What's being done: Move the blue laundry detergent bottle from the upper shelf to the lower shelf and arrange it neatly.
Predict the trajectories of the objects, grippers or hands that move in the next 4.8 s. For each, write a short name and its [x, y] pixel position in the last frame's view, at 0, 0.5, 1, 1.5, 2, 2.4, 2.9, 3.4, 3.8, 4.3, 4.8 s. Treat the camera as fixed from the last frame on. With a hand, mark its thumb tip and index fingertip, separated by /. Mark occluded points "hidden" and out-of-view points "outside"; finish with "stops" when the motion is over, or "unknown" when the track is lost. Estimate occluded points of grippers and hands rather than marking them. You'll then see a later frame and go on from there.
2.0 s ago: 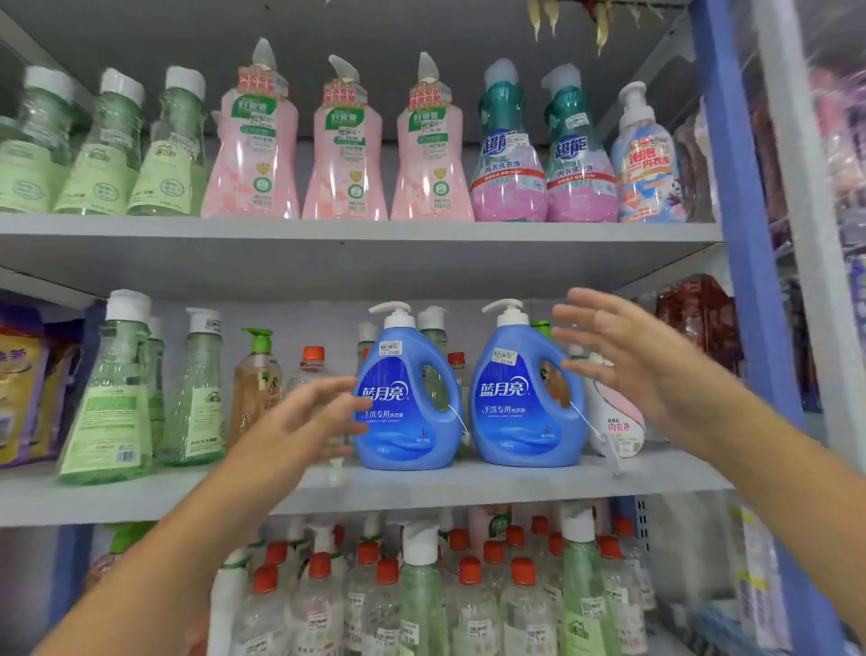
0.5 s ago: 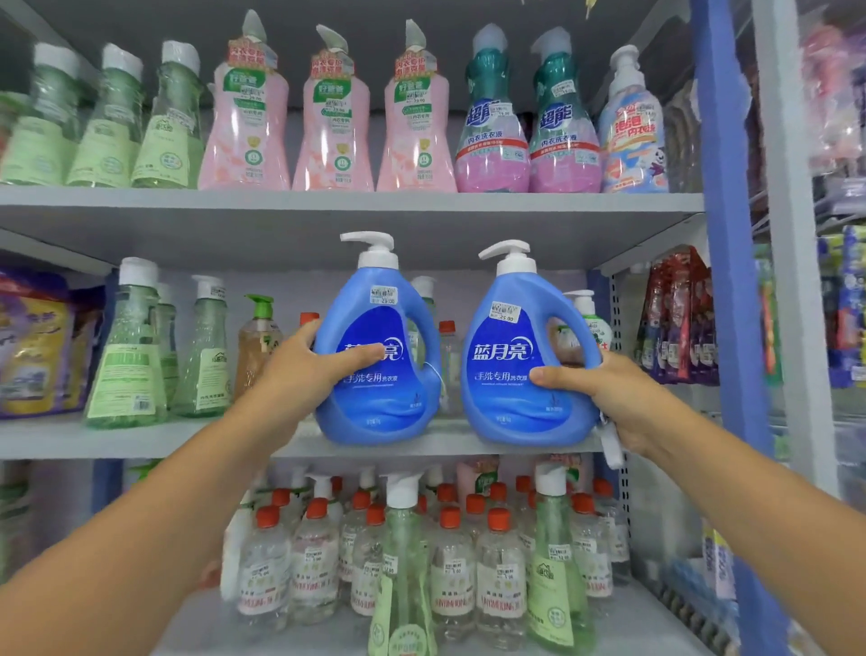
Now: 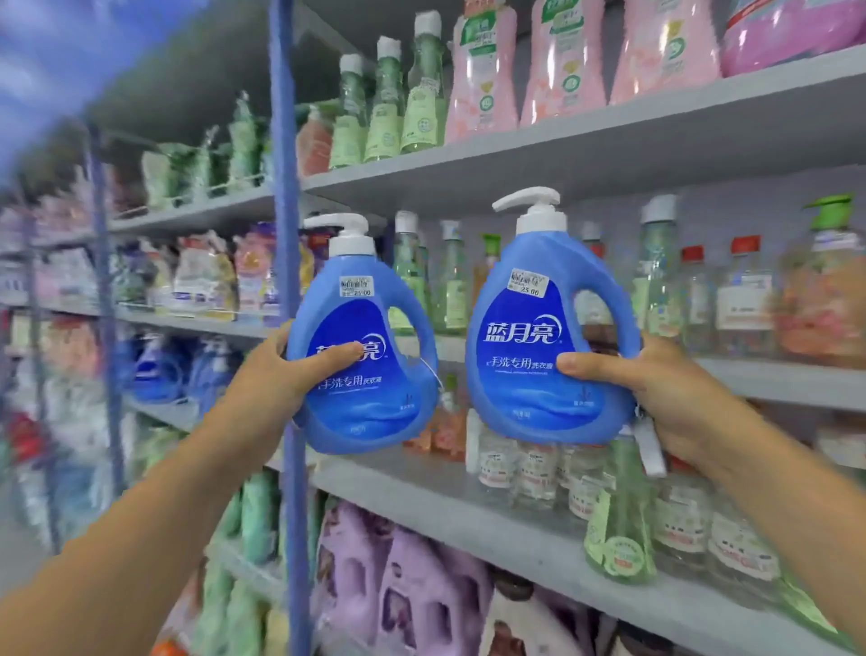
large blue pump detergent bottle: [363, 352] [29, 437] outside [135, 394] [209, 401] [217, 397] [223, 403] stops
large blue pump detergent bottle: [552, 338] [244, 429] [201, 433] [253, 407] [292, 425] [316, 430] [326, 427] [326, 427] hidden hidden hidden
large blue pump detergent bottle: hidden hidden hidden hidden [137, 358] [137, 358] [137, 358] [137, 358] [150, 366] [155, 361] [145, 352]
left hand: [365, 350]/[345, 328] [1, 436]/[19, 404] outside [126, 389]/[126, 377] [194, 399]/[192, 385] [196, 391]/[194, 380] [170, 383]/[178, 376] [136, 364]/[133, 359] [156, 363]/[157, 356] [172, 365]/[178, 358] [202, 359]/[208, 346]
right hand: [559, 372]/[551, 341] [180, 471]/[204, 429] [124, 445]/[158, 425] [190, 402]/[218, 391] [212, 412]/[234, 402] [234, 413]/[254, 399] [183, 386]/[216, 373] [138, 369]/[163, 357] [133, 352]/[141, 339] [149, 351]/[168, 344] [151, 351]/[171, 347]

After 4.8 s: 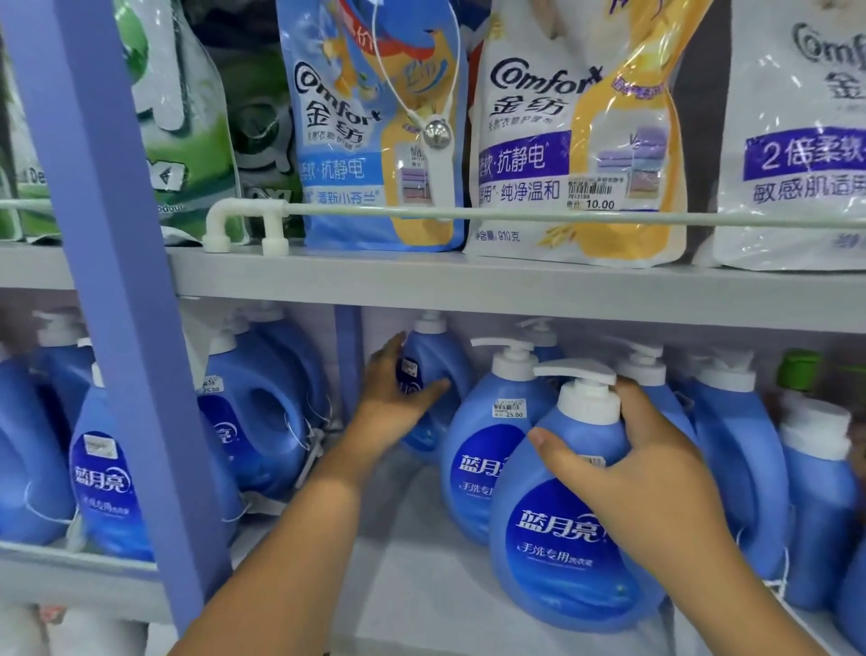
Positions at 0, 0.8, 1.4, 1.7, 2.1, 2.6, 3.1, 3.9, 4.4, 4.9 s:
large blue pump detergent bottle: [575, 521] [543, 499] [490, 480] [457, 462] [425, 446] [390, 433] stops
large blue pump detergent bottle: [490, 446] [490, 446] [403, 422] [383, 401] [367, 383] [424, 368] stops
large blue pump detergent bottle: [433, 385] [414, 378] [379, 353] hidden hidden hidden hidden hidden hidden hidden
large blue pump detergent bottle: [545, 354] [545, 354] [545, 354] [545, 354] [545, 354] [545, 354] [545, 354] [496, 410] [482, 398] [516, 413]
large blue pump detergent bottle: [666, 413] [666, 413] [666, 413] [666, 413] [666, 413] [666, 413] [666, 413] [666, 413] [666, 413] [625, 464]
left hand: [444, 385]/[413, 341] [428, 376]/[377, 346] [397, 415]/[381, 377] [375, 397]/[365, 368] [354, 396]/[346, 379] [316, 389]/[355, 401] [314, 391]/[350, 405] [400, 417]/[337, 375] [396, 422]/[335, 378] [400, 417]/[324, 382]
right hand: [543, 436]/[577, 392] [518, 438]/[543, 384] [485, 477]/[510, 404] [449, 450]/[472, 388] [416, 438]/[438, 387] [369, 436]/[413, 375] [371, 449]/[409, 387] [469, 348]/[511, 326] [484, 334]/[527, 318] [616, 397]/[665, 365]

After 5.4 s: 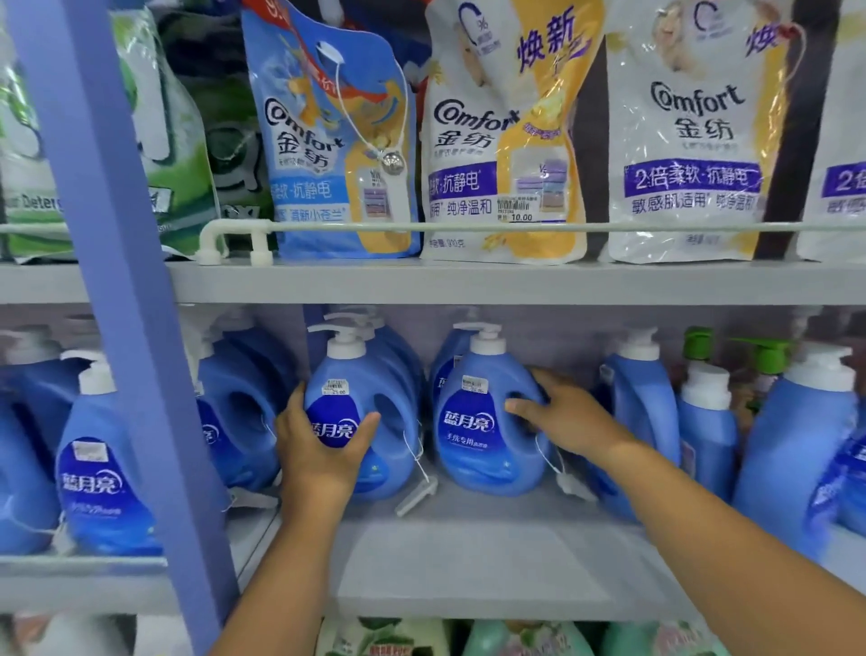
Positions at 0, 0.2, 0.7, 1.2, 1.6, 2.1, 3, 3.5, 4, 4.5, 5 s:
large blue pump detergent bottle: [798, 460] [798, 460] [798, 460] [770, 473] [743, 502] [660, 508] [573, 488] [443, 495] [355, 475] [337, 453] [342, 454]
large blue pump detergent bottle: [852, 480] [852, 480] [852, 480] [852, 480] [852, 480] [852, 480] outside [767, 524] [503, 493] [480, 458] [487, 460]
large blue pump detergent bottle: [359, 422] [354, 422] [378, 415] stops
large blue pump detergent bottle: [487, 422] [470, 415] [472, 401] [472, 401] [472, 401] [472, 401] hidden hidden hidden hidden hidden
large blue pump detergent bottle: [639, 419] [639, 419] [639, 419] [628, 432] [587, 467] [485, 443] [452, 377] stops
left hand: [376, 414]/[304, 384] [386, 429]/[304, 390] [393, 424]/[314, 387] [661, 379]/[634, 336] [638, 405]/[564, 365] [525, 366]/[474, 349] [605, 485]/[553, 407] [453, 487]/[407, 424] [346, 463]/[316, 402] [368, 474]/[263, 415] [362, 476]/[286, 428]
right hand: [510, 405]/[506, 391] [473, 417]/[497, 387] [528, 421]/[544, 387] [772, 391]/[797, 373] [765, 419]/[772, 405] [667, 435]/[676, 412] outside [753, 484]/[735, 423] [485, 452]/[509, 391] [460, 519]/[538, 412] [470, 517]/[541, 413]

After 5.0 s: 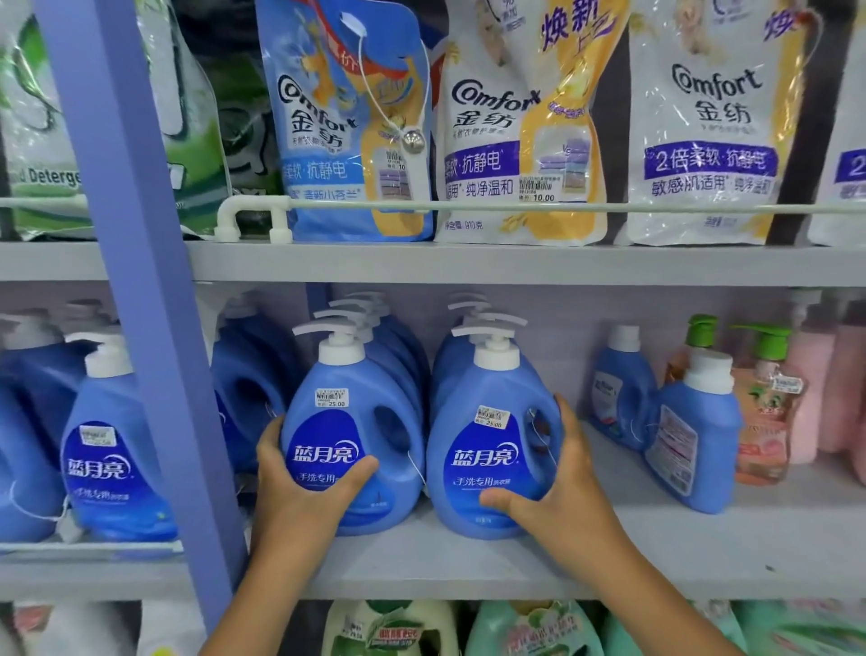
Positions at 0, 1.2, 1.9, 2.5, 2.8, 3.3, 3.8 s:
large blue pump detergent bottle: [352, 440] [350, 449] [350, 448] [351, 443] [352, 444] [353, 444] [318, 453]
left hand: [373, 461]/[296, 413] [271, 422]/[304, 435] [268, 423]/[300, 435] [317, 417]/[301, 403] [318, 419]/[297, 403] [335, 426]/[293, 396] [719, 504]/[692, 447]
right hand: [482, 500]/[552, 398] [550, 309]/[526, 333] [534, 313]/[494, 344] [491, 457]/[540, 400] [487, 455]/[545, 406] [484, 471]/[537, 403] [683, 448]/[705, 443]

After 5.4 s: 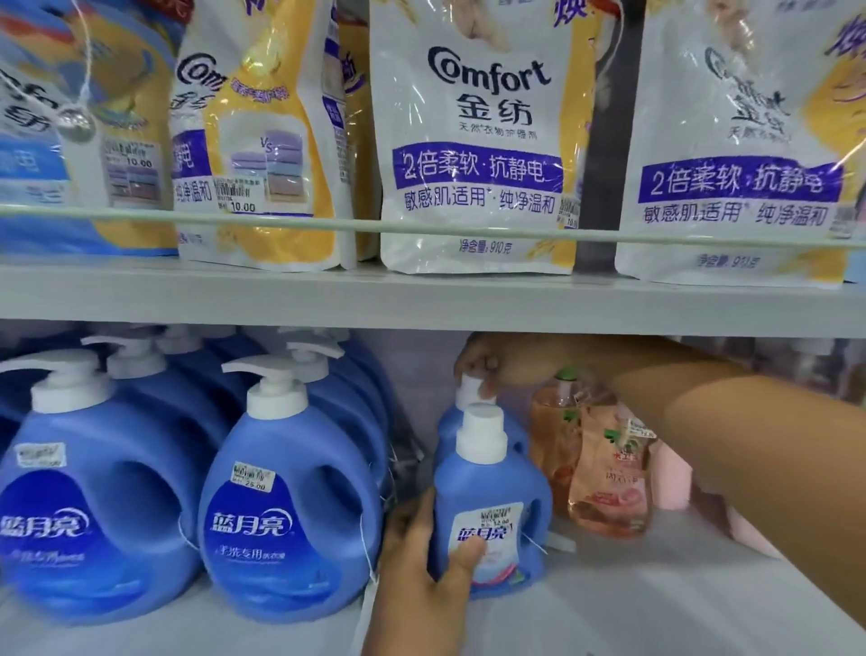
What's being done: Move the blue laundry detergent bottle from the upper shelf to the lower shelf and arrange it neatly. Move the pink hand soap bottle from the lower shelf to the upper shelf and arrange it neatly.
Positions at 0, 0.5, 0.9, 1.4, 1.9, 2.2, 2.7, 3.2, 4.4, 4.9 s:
small blue capped detergent bottle: [490, 511] [507, 507] [518, 504] [516, 506] [510, 502] [510, 502] [510, 502] [510, 502] hidden hidden
pink hand soap bottle with green pump: [612, 467] [612, 467] [612, 467] [612, 467] [633, 478] [658, 528] [621, 535] [704, 582] outside outside
pink hand soap bottle with green pump: [558, 436] [558, 436] [558, 436] [558, 436] [558, 436] [558, 436] [608, 427] outside outside outside
left hand: [475, 540]/[440, 467] [489, 519]/[464, 469] [450, 448]/[486, 460] [446, 460]/[479, 457] [648, 530]/[612, 480] [692, 568]/[639, 497] [638, 573]/[619, 520] [737, 614]/[686, 556] outside outside

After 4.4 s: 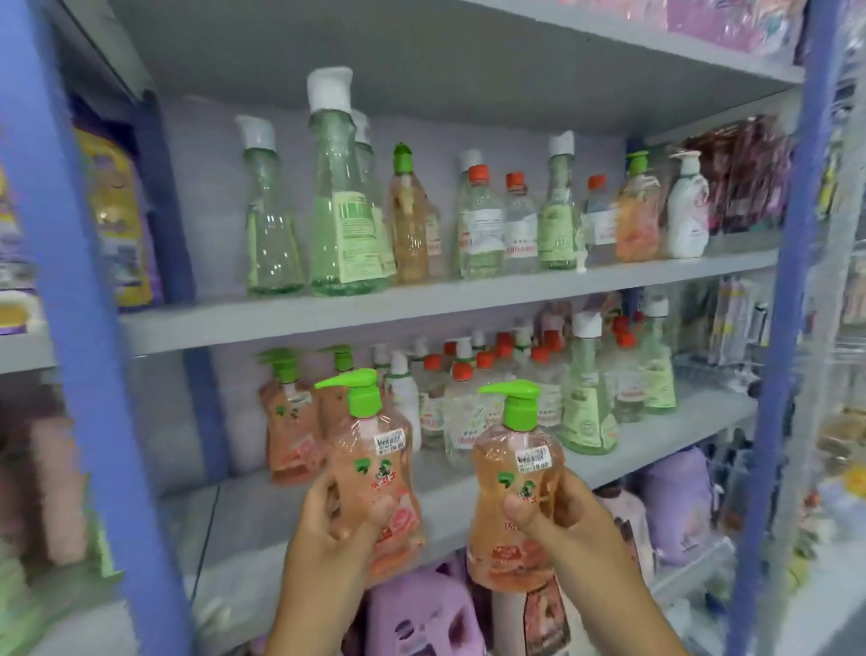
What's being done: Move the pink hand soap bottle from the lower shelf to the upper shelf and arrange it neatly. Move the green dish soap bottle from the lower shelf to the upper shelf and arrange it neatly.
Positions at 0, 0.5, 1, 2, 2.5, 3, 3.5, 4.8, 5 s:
pink hand soap bottle with green pump: [372, 490] [407, 441] [416, 423] [416, 408] stops
pink hand soap bottle with green pump: [517, 500] [519, 423] [508, 413] [516, 397] stops
green dish soap bottle with white cap: [589, 395] [589, 395] [589, 395] [598, 394] [618, 410] [651, 171] [502, 203] [457, 212] [457, 212]
green dish soap bottle with white cap: [656, 363] [656, 363] [656, 363] [672, 361] [695, 392] [798, 164] [587, 184] [534, 196] [534, 196]
green dish soap bottle with white cap: [345, 200] [345, 200] [345, 200] [345, 200] [345, 200] [345, 200] [345, 200] [371, 214] [380, 217]
left hand: [389, 509]/[365, 475] [420, 448]/[388, 421] [421, 437]/[411, 417] [624, 400]/[595, 391] [646, 426]/[628, 407] [741, 208]/[643, 190] [543, 213]/[517, 222] [294, 219]/[303, 215] [278, 210]/[242, 207]
right hand: [493, 509]/[507, 476] [508, 419]/[516, 402] [504, 421]/[510, 398] [658, 373]/[663, 363] [683, 407]/[680, 393] [794, 185]/[751, 181] [572, 180]/[557, 193] [341, 184]/[358, 173] [351, 191]/[376, 177]

